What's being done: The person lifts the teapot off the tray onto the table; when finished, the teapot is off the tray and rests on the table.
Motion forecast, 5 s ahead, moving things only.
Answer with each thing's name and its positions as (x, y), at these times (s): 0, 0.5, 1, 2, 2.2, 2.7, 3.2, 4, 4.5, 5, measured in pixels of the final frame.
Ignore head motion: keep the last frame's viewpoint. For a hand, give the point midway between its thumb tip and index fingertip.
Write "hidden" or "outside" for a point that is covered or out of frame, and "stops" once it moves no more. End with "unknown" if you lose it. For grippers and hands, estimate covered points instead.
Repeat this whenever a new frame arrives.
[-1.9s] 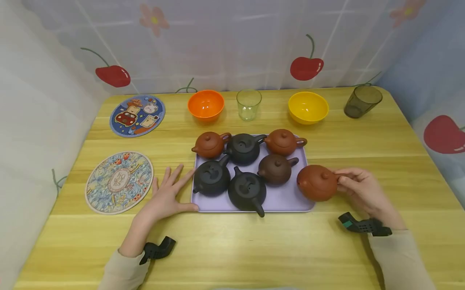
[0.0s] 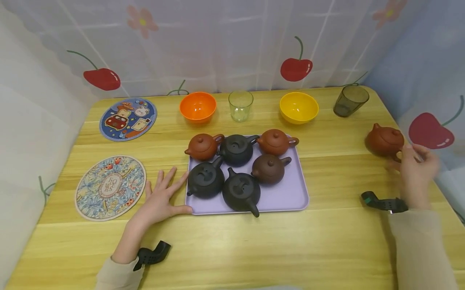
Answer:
red-brown clay teapot: (273, 142) (273, 142) (274, 142) (297, 136) (323, 133) (355, 138) stops
right hand: (410, 144) (317, 135) (289, 139) (316, 136) (342, 137) (369, 145) (372, 147) (368, 143) (289, 157) (285, 162)

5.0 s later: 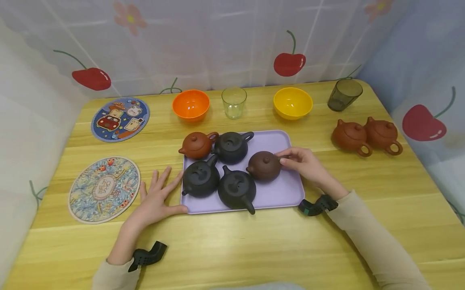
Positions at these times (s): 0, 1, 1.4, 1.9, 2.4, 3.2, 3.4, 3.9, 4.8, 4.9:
dark brown clay teapot: (264, 166) (314, 135) (316, 140) stops
black clay teapot: (237, 188) (237, 188) (237, 188) (237, 188) (237, 188) (237, 188) (238, 188) (243, 187) (247, 188) (251, 187)
right hand: (280, 159) (333, 143) (333, 145) (334, 148) (310, 164) (249, 198) (253, 198) (265, 188) (268, 185) (271, 183)

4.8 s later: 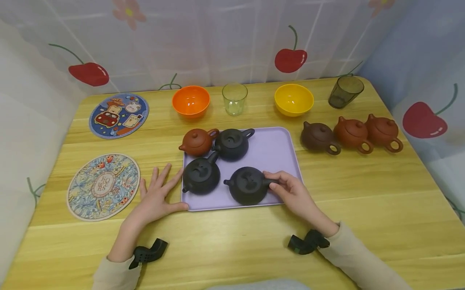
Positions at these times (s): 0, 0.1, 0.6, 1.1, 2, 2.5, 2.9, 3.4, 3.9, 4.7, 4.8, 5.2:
black clay teapot: (248, 185) (252, 184) (283, 173) (392, 168) (407, 184) stops
black clay teapot: (232, 143) (232, 143) (232, 143) (232, 143) (232, 143) (232, 143) (232, 143) (232, 144) (235, 144) (324, 163) (338, 167) (362, 177)
right hand: (269, 182) (272, 181) (311, 171) (423, 178) (446, 196) (335, 145) (261, 134) (245, 134) (251, 137) (353, 165) (367, 173) (387, 187)

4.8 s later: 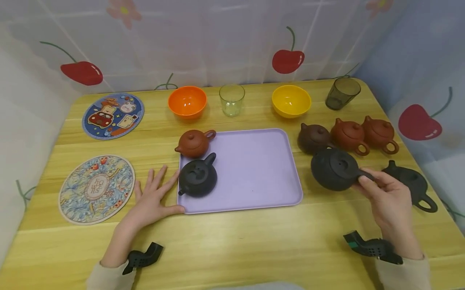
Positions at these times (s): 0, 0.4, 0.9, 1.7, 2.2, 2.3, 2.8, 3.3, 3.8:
black clay teapot: (335, 168) (359, 179) (360, 184) stops
black clay teapot: (198, 178) (198, 178) (198, 178) (198, 178) (198, 178) (198, 178) (197, 178) (200, 179) (247, 161)
right hand: (364, 174) (383, 188) (384, 194) (359, 172) (235, 164) (224, 159) (206, 161) (215, 167) (267, 157)

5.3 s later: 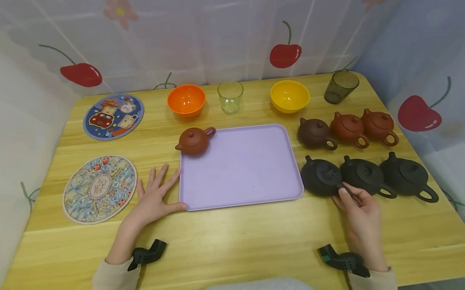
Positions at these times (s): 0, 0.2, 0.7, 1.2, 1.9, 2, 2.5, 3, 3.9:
red-brown clay teapot: (194, 141) (194, 141) (194, 141) (194, 141) (193, 141) (194, 141) (194, 141) (204, 144) (307, 164)
right hand: (341, 187) (341, 187) (360, 169) (267, 132) (207, 131) (207, 132) (209, 137) (219, 140) (335, 160)

